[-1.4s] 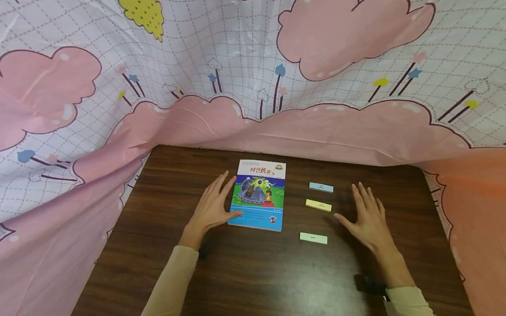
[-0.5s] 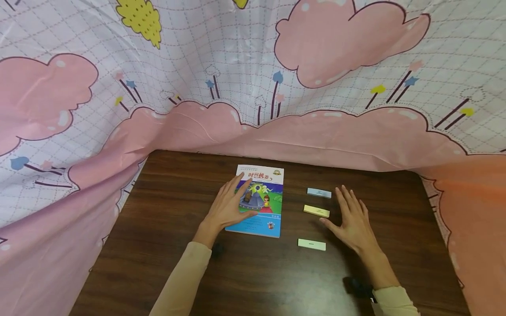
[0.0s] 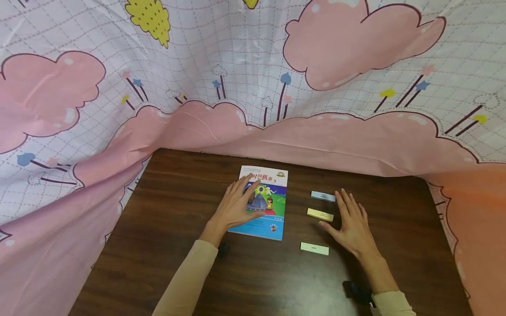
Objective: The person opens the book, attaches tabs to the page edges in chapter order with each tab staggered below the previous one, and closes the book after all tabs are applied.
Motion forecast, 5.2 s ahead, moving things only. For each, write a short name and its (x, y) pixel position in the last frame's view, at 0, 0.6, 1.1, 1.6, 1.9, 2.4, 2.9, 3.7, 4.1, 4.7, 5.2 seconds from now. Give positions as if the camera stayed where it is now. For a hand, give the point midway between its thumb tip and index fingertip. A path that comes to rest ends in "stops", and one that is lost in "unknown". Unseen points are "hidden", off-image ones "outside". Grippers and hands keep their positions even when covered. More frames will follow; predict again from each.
left hand: (266, 196) (274, 197) (279, 198) (284, 197) (287, 198) (288, 200) (287, 199) (287, 197) (287, 195) (285, 193) (274, 190)

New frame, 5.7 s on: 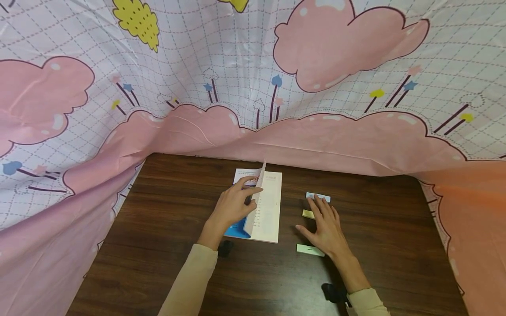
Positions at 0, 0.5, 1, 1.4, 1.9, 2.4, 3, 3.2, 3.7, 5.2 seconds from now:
paperback book with blue illustrated cover: (253, 204) (252, 203) (246, 202) (236, 201) stops
left hand: (261, 193) (249, 191) (236, 190) (215, 188) (215, 194) (223, 198) (231, 198) (232, 195) (238, 193) (227, 194)

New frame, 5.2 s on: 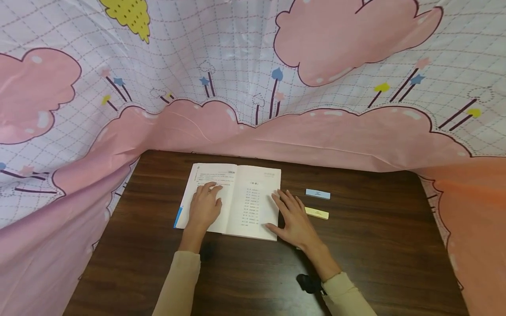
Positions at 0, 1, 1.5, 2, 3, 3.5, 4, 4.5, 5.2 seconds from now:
right hand: (273, 209) (272, 209) (273, 206) (278, 204) (277, 203) (279, 195) (269, 186) (245, 195) (232, 201)

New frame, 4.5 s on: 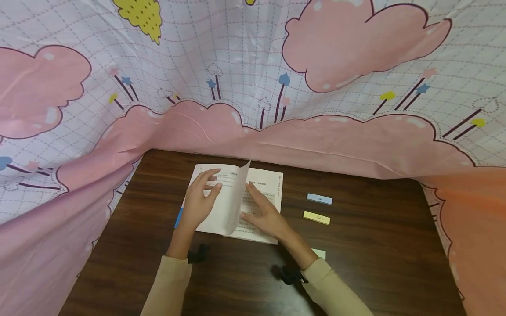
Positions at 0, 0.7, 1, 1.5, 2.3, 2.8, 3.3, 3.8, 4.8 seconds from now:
left hand: (225, 177) (221, 178) (213, 182) (207, 190) (214, 205) (210, 203) (204, 196) stops
right hand: (247, 198) (233, 204) (234, 206) (233, 210) (232, 211) (232, 212) (227, 215) (224, 223) (227, 196)

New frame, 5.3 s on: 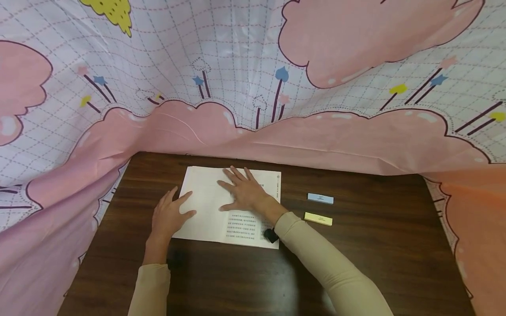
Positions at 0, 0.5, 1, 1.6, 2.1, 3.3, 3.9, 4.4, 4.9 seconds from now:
left hand: (197, 201) (198, 201) (198, 202) (198, 202) (198, 203) (211, 198) (222, 200) (228, 201) (228, 199)
right hand: (223, 194) (222, 197) (220, 213) (221, 250) (224, 256) (255, 246) (270, 246) (285, 242) (299, 242)

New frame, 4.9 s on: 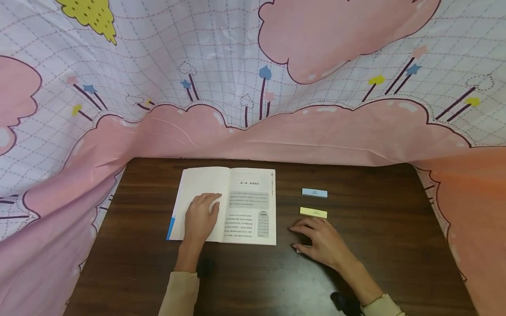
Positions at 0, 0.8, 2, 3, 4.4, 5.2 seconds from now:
pale green sticky tab pad: hidden (311, 248) (300, 237) (290, 234) (276, 222) (272, 224)
left hand: (224, 198) (229, 202) (244, 206) (245, 207) (263, 217) (267, 221)
right hand: (295, 236) (305, 248) (295, 235) (285, 233) (277, 221) (274, 221)

